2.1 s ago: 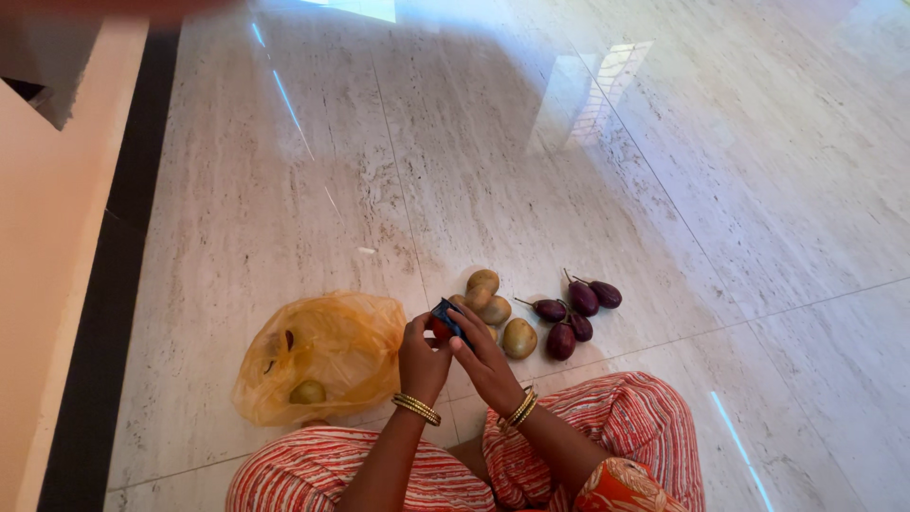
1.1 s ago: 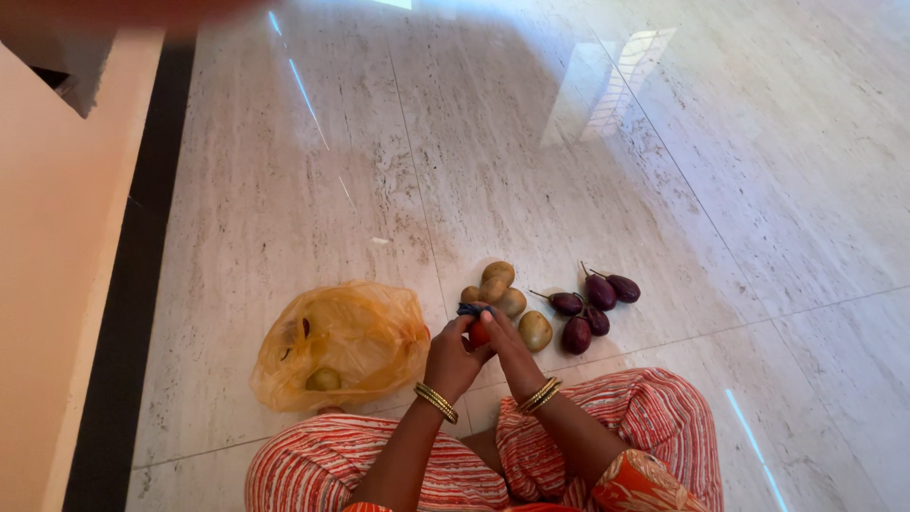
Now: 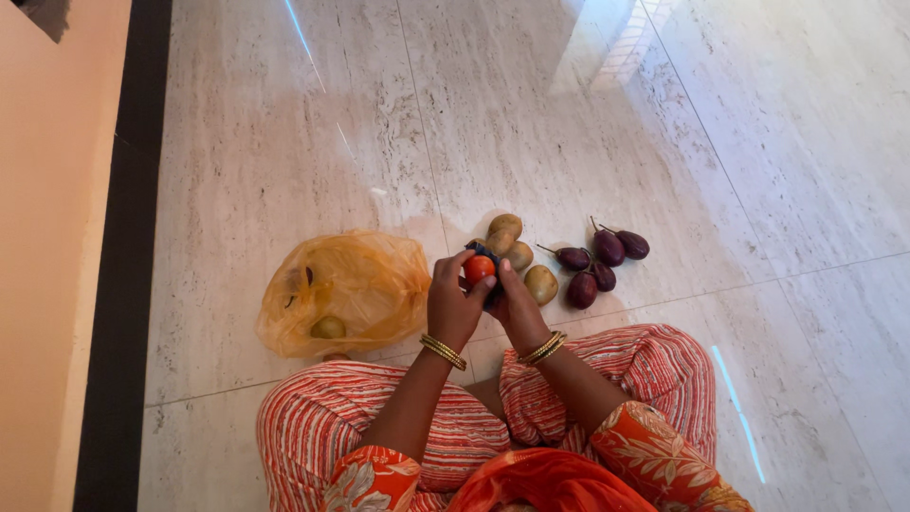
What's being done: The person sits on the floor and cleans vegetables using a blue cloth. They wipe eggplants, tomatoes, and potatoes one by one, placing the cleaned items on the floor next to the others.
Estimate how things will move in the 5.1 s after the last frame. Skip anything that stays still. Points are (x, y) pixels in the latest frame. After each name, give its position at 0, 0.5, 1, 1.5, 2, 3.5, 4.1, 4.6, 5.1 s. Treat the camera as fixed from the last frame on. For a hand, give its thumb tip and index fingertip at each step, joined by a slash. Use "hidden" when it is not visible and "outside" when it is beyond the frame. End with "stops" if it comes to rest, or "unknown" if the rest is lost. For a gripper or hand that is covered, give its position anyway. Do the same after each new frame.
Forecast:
red tomato: (479, 269) (474, 276) (455, 261) (489, 275) (461, 262) (471, 261) (483, 273) (451, 262) (491, 279)
blue cloth: (485, 255) (476, 257) (477, 265) (491, 253) (478, 257) (486, 268) (487, 253) (466, 261) (492, 259)
left hand: (492, 282)/(472, 254) (491, 286)/(471, 262) (469, 267)/(449, 245) (500, 287)/(479, 254) (477, 268)/(455, 250) (469, 261)/(459, 249) (499, 287)/(477, 254) (465, 265)/(441, 246) (497, 287)/(476, 258)
right hand: (507, 262)/(478, 260) (495, 274)/(481, 253) (496, 269)/(481, 252) (510, 260)/(491, 248) (488, 273)/(481, 246) (508, 257)/(485, 246) (508, 256)/(481, 248) (488, 274)/(471, 254) (518, 257)/(487, 252)

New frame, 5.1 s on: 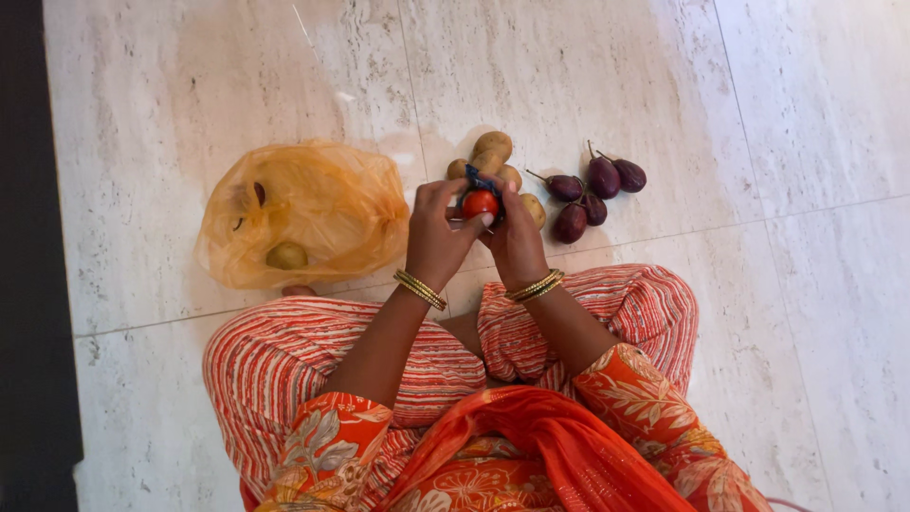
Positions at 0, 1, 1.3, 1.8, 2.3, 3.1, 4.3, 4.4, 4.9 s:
red tomato: (479, 206) (459, 211) (412, 203) (461, 219) (428, 206) (431, 199) (426, 214) (417, 211) (457, 210)
blue cloth: (482, 183) (473, 193) (443, 200) (468, 194) (446, 189) (447, 206) (440, 193) (437, 193) (468, 199)
left hand: (485, 215)/(464, 181) (467, 225)/(447, 192) (428, 207)/(409, 189) (467, 232)/(448, 198) (446, 215)/(423, 187) (435, 214)/(422, 180) (442, 225)/(424, 192) (433, 219)/(418, 188) (447, 222)/(440, 199)
right hand: (513, 183)/(477, 174) (499, 195)/(465, 183) (463, 217)/(447, 196) (493, 200)/(460, 191) (468, 207)/(447, 186) (474, 194)/(443, 180) (454, 212)/(441, 190) (447, 221)/(438, 194) (459, 214)/(459, 189)

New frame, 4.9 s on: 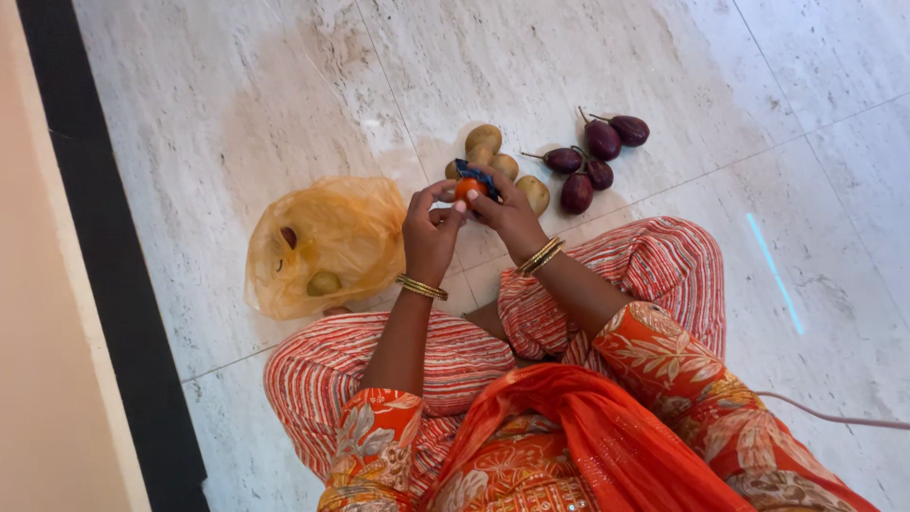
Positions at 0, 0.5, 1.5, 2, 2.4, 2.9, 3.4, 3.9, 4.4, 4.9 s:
red tomato: (469, 191) (458, 199) (458, 223) (440, 218) (463, 230) (466, 221) (469, 220) (469, 219) (466, 232) (462, 227)
blue cloth: (478, 176) (474, 184) (438, 212) (462, 220) (451, 229) (467, 211) (483, 201) (477, 212) (459, 219) (486, 216)
left hand: (462, 205)/(451, 183) (464, 223)/(443, 183) (483, 236)/(459, 214) (464, 226)/(437, 224) (482, 240)/(458, 221) (476, 233)/(453, 212) (479, 235)/(458, 210) (478, 229)/(459, 211) (470, 229)/(454, 221) (469, 230)/(453, 217)
right hand: (471, 194)/(468, 169) (465, 203)/(468, 177) (461, 219)/(443, 206) (467, 229)/(460, 217) (460, 245)/(442, 222) (467, 231)/(455, 208) (470, 218)/(472, 198) (477, 218)/(467, 203) (474, 233)/(457, 213) (477, 234)/(481, 214)

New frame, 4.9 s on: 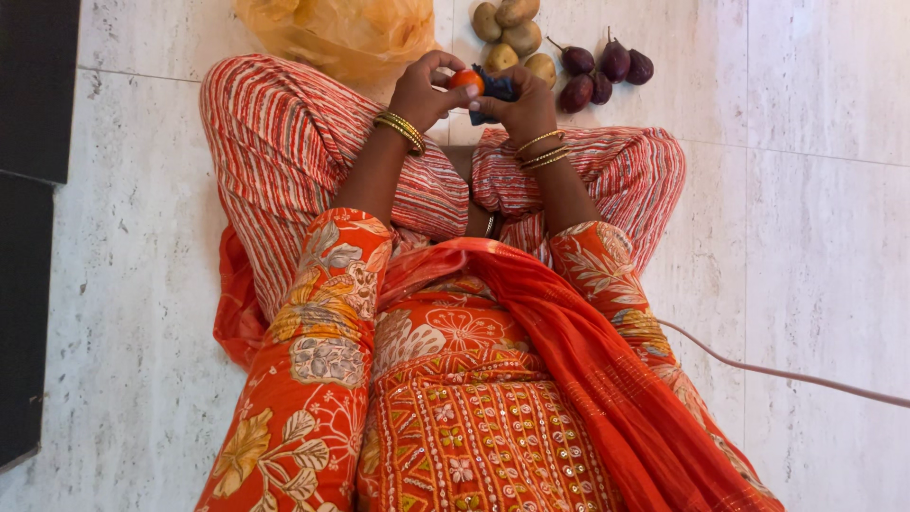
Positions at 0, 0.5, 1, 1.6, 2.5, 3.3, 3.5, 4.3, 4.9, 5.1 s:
red tomato: (465, 84) (479, 98) (454, 97) (460, 100) (453, 95) (459, 100) (461, 93) (474, 109) (458, 113) (457, 121)
blue cloth: (495, 88) (464, 74) (494, 88) (459, 82) (488, 99) (485, 98) (491, 88) (487, 106) (489, 95) (480, 115)
left hand: (474, 90)/(460, 68) (475, 91)/(448, 74) (473, 111)/(459, 81) (476, 116)/(449, 52) (474, 115)/(462, 80) (474, 112)/(451, 70) (473, 103)/(461, 82) (469, 100)/(461, 90) (468, 104)/(458, 92) (467, 94)/(443, 89)
right hand: (475, 101)/(490, 83) (464, 116)/(464, 69) (481, 90)/(493, 71) (481, 92)/(470, 75) (487, 98)/(482, 82) (482, 106)/(481, 86) (479, 110)/(483, 77) (461, 125)/(473, 91) (481, 103)/(486, 78) (474, 119)/(467, 91)

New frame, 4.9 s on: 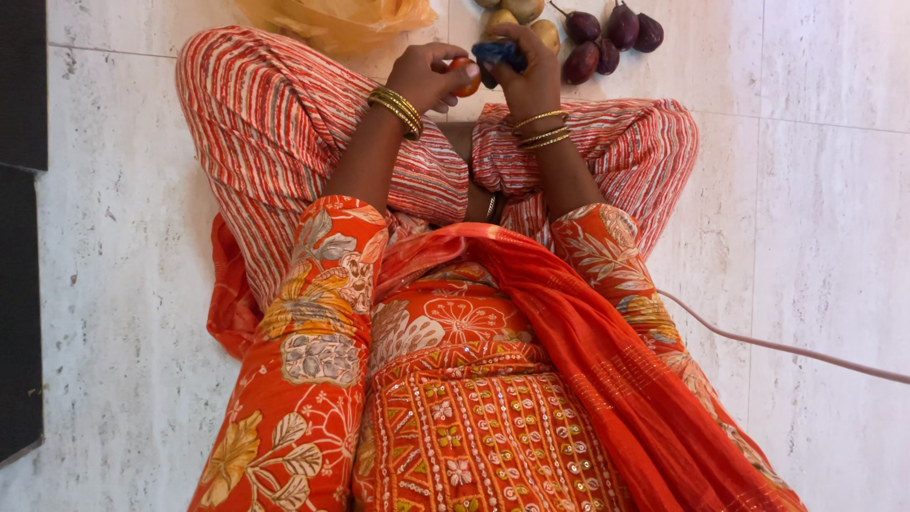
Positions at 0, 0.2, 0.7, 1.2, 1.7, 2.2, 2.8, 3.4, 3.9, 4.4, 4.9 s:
red tomato: (464, 77) (462, 86) (465, 103) (465, 83) (465, 61) (459, 63) (443, 56) (467, 68) (446, 59) hidden hidden
blue cloth: (496, 55) (487, 79) (492, 98) (485, 89) (492, 63) (491, 51) (498, 67) (495, 55) (482, 82) (484, 58) (470, 74)
left hand: (473, 67)/(463, 54) (473, 56)/(447, 51) (474, 66)/(444, 62) (464, 57)/(459, 83) (477, 54)/(464, 54) (461, 51)/(448, 39) (449, 52)/(429, 44) (455, 41)/(446, 47) (455, 53)/(428, 43) (450, 57)/(441, 58) (431, 56)/(432, 60)
right hand: (488, 65)/(492, 37) (481, 84)/(472, 52) (472, 109)/(462, 78) (467, 97)/(473, 75) (489, 61)/(485, 43) (477, 72)/(483, 21) (477, 68)/(485, 46) (477, 79)/(481, 23) (471, 79)/(473, 56) (504, 52)/(485, 27) (460, 91)/(456, 40)

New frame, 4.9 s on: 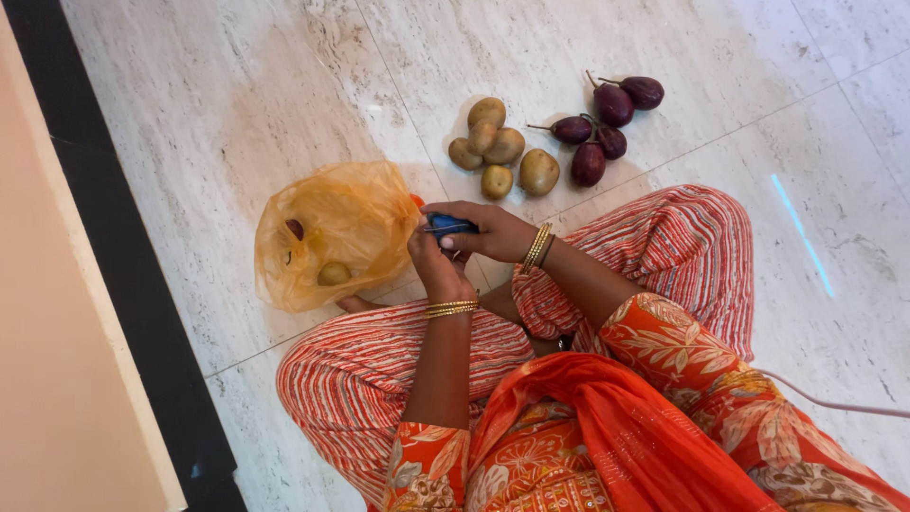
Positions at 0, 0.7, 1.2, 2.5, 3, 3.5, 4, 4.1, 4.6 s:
red tomato: hidden (452, 251) hidden (451, 245) (444, 244) (437, 243) (430, 243) (430, 241) (434, 231)
blue cloth: (448, 225) (443, 232) (453, 218) (451, 232) (437, 244) (448, 229) (440, 233) (439, 227) (447, 221)
left hand: (421, 223)/(430, 216) (414, 222)/(428, 212) (418, 222)/(438, 211) (411, 222)/(433, 213) (393, 232)/(415, 213) (397, 230)/(432, 210) (395, 232)/(421, 210) (396, 234)/(421, 209) (402, 229)/(427, 214)
right hand: (446, 244)/(426, 209) (446, 221)/(432, 192) (449, 236)/(434, 195) (456, 234)/(433, 214) (442, 248)/(420, 224) (448, 247)/(433, 212) (443, 234)/(433, 203) (442, 248)/(429, 203) (458, 241)/(442, 201)

